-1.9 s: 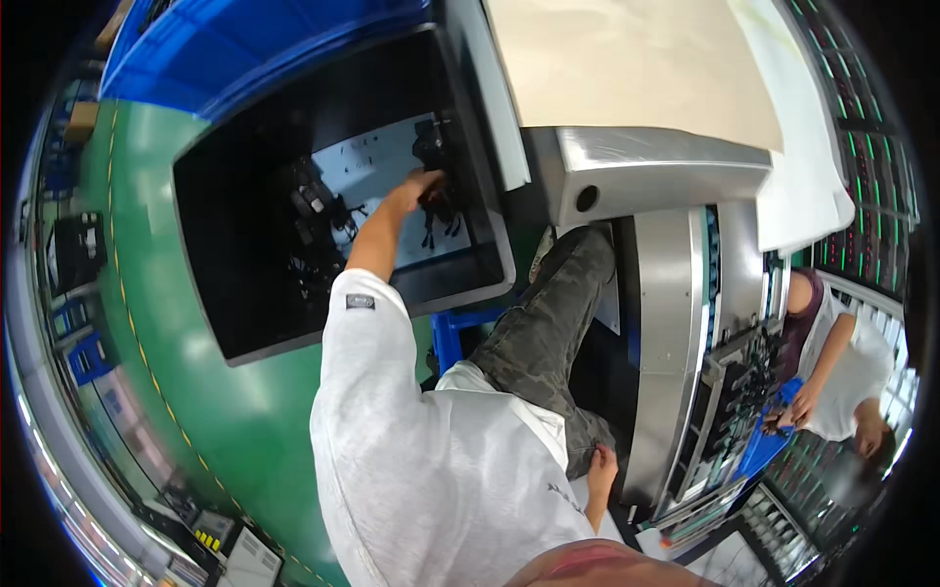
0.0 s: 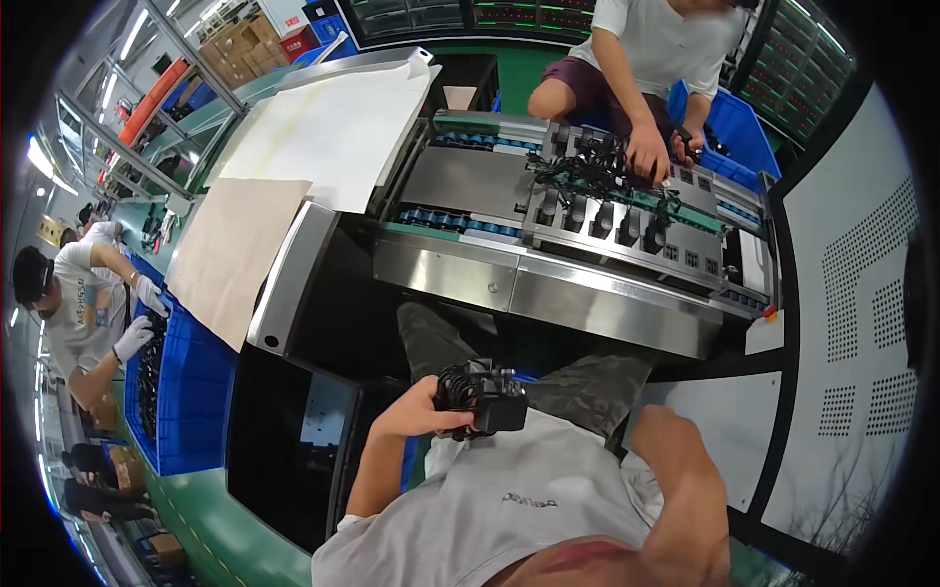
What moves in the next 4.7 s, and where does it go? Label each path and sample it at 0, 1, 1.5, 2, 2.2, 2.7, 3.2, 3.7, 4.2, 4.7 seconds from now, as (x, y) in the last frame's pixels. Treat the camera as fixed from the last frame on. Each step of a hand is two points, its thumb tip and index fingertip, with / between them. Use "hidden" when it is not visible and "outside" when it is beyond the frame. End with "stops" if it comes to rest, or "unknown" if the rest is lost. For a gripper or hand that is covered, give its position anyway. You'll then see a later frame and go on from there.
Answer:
bunch of black power adapters with cables: (479, 398) (520, 412) (498, 401) (467, 393) (465, 392) (464, 387) (460, 386) stops
black power adapter with cable: hidden (556, 440) (592, 487) (735, 342) (757, 257) (758, 211) (726, 190) (700, 254) (681, 246) (679, 252)
left hand: (470, 423)/(474, 406) (526, 427)/(526, 427) (509, 382)/(510, 387) (460, 369)/(465, 372) (455, 367)/(461, 370) stops
right hand: outside (560, 452)/(545, 428) (616, 482)/(594, 478) (749, 348)/(745, 325) (778, 268)/(765, 246) (781, 204)/(761, 182) (719, 204)/(712, 171) (695, 253)/(701, 230) (676, 238)/(683, 217) (677, 246)/(684, 231)

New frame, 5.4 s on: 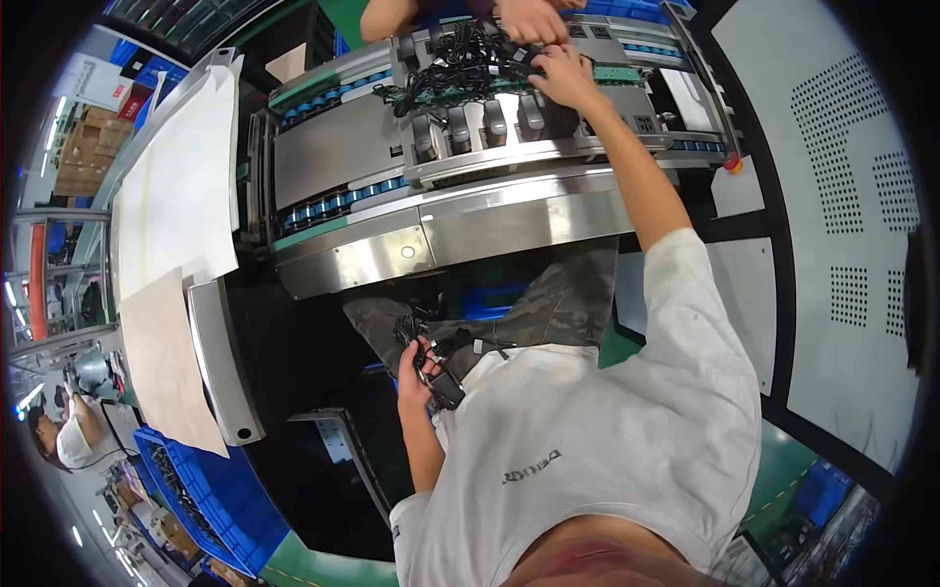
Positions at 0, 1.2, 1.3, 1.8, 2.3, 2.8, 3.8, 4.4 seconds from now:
bunch of black power adapters with cables: (429, 365) (429, 358) (429, 359) (430, 360) (427, 360) (432, 363) (452, 294) (419, 319)
black power adapter with cable: hidden hidden hidden hidden hidden hidden (513, 321) (573, 352)
left hand: (412, 341)/(422, 339) (412, 336)/(422, 337) (413, 337)/(423, 337) (414, 337)/(424, 337) (412, 338)/(421, 339) (416, 336)/(425, 339) (461, 302)/(460, 290) (419, 324)/(426, 318)
right hand: (539, 65)/(544, 54) (610, 62)/(612, 61) (610, 63)/(611, 61) (610, 63)/(610, 61) (603, 66)/(602, 63) (615, 87)/(625, 78) (506, 344)/(496, 290) (561, 351)/(524, 347)

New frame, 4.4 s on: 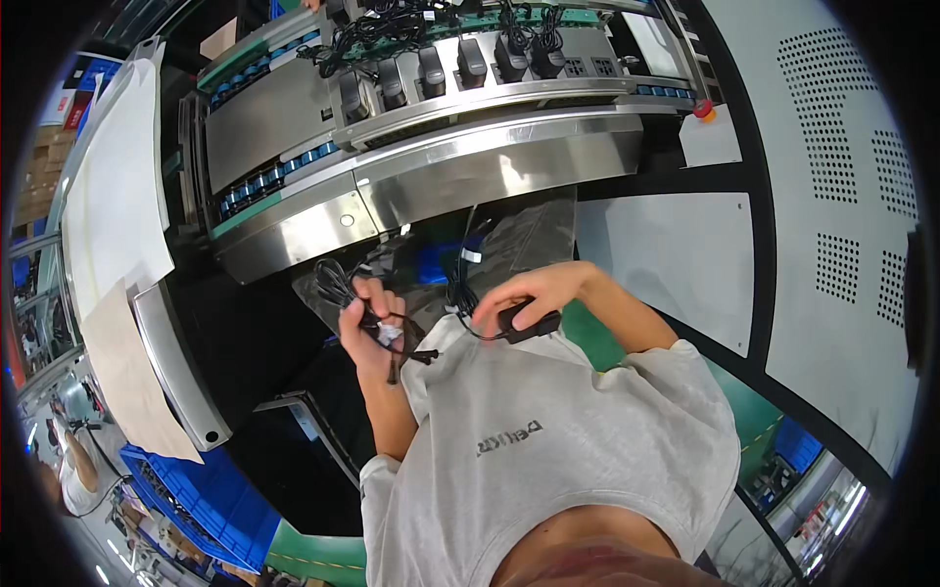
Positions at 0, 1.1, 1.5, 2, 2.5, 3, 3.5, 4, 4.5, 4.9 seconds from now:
bunch of black power adapters with cables: (360, 298) (377, 308) (380, 310) (397, 313) (402, 309) stops
black power adapter with cable: (529, 321) (579, 54) stops
left hand: (359, 304)/(367, 296) (377, 300)/(383, 297) (381, 303)/(384, 299) (393, 303)/(397, 304) (396, 295)/(400, 297) stops
right hand: (516, 320)/(476, 316) (570, 42)/(576, 22) (561, 41)/(564, 29) (562, 35)/(568, 32) outside outside outside (579, 10)/(583, 10) stops

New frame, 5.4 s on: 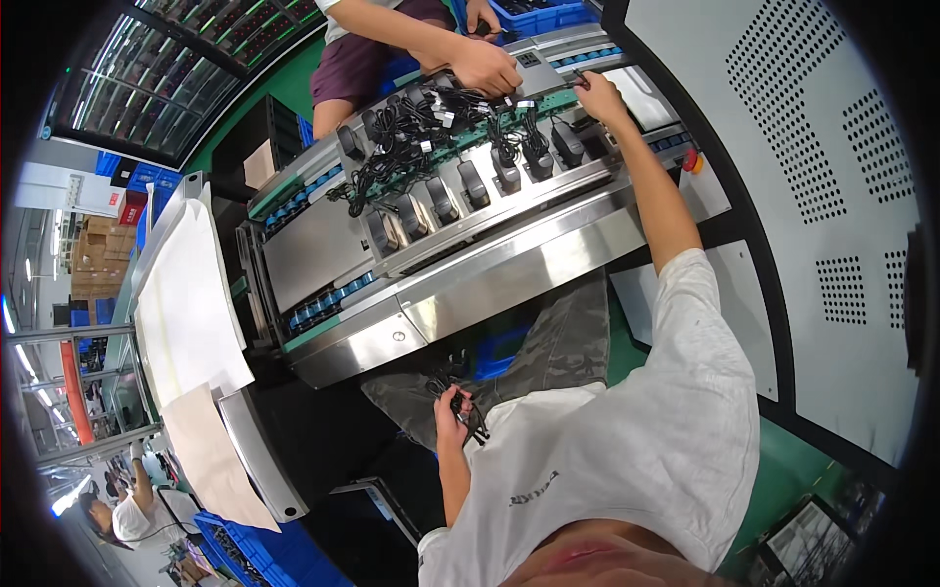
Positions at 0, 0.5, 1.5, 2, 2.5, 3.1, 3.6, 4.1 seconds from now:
left hand: (452, 388)/(456, 389) (450, 387)/(454, 389) (455, 386)/(460, 389) (471, 387)/(477, 390) (477, 389)/(481, 389) (478, 385)/(482, 387) stops
right hand: (578, 84)/(584, 83) (532, 98)/(530, 92) (548, 95)/(536, 88) (556, 94)/(551, 91) (556, 96)/(554, 90) (552, 96)/(543, 87) (542, 97)/(537, 91) (570, 86)/(573, 85)

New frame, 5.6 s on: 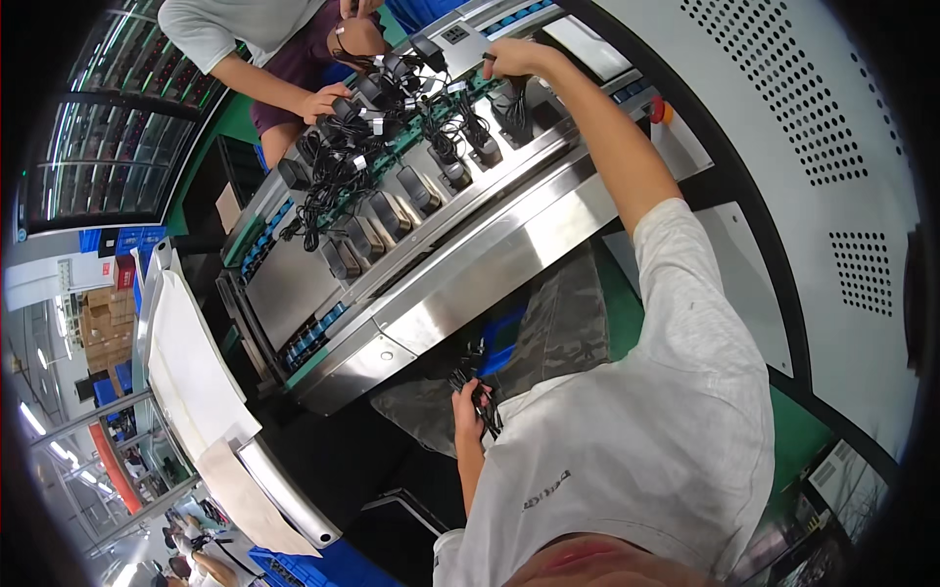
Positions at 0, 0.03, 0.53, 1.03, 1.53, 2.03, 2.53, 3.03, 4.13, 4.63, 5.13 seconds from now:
right hand: (488, 63)/(487, 60) (488, 74)/(487, 72) (466, 81)/(464, 74) (446, 76)/(440, 72) (409, 103)/(383, 103) (486, 64)/(479, 58) (477, 74)/(472, 75) (470, 76)/(462, 73) (464, 94)/(471, 82) (463, 120)/(467, 103) (473, 191)/(444, 180)

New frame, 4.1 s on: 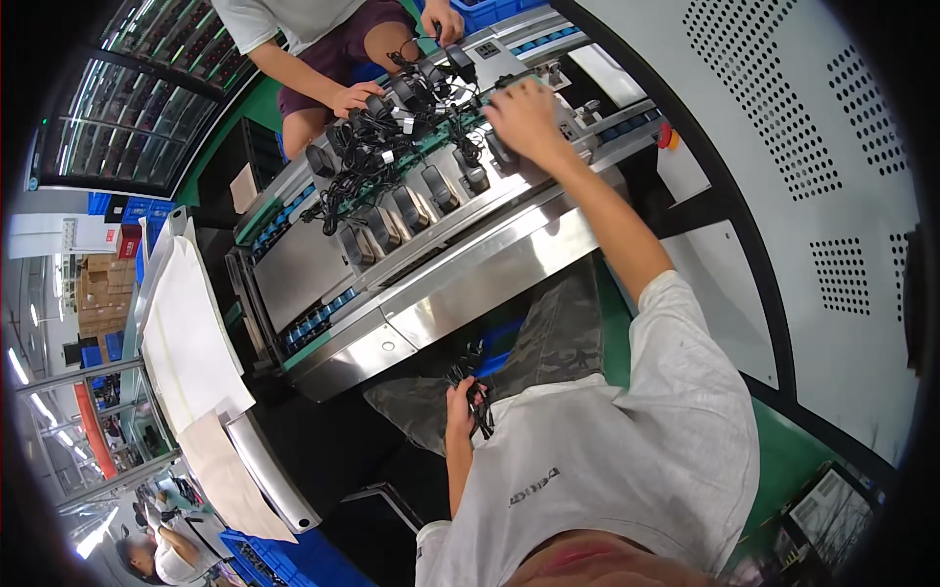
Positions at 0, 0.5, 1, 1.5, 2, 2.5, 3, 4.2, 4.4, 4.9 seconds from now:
bunch of black power adapters with cables: (472, 389) (472, 389) (472, 390) (473, 387) (473, 390) (472, 388) (471, 388) (488, 365) (491, 365) (496, 375)
left hand: (469, 377)/(474, 384) (469, 376)/(476, 384) (470, 377)/(475, 383) (476, 378)/(480, 379) (473, 381)/(477, 382) (473, 380)/(477, 383) (472, 381)/(476, 383) (501, 372)/(504, 368) (504, 372)/(509, 371) (509, 382)/(506, 388)
right hand: (492, 106)/(499, 96) (488, 130)/(494, 115) (490, 196)/(466, 182) (518, 177)/(502, 162) (473, 109)/(468, 105) (482, 102)/(479, 104) (493, 103)/(491, 99) (513, 363)/(503, 350) (512, 361)/(500, 343) (520, 357)/(512, 346)

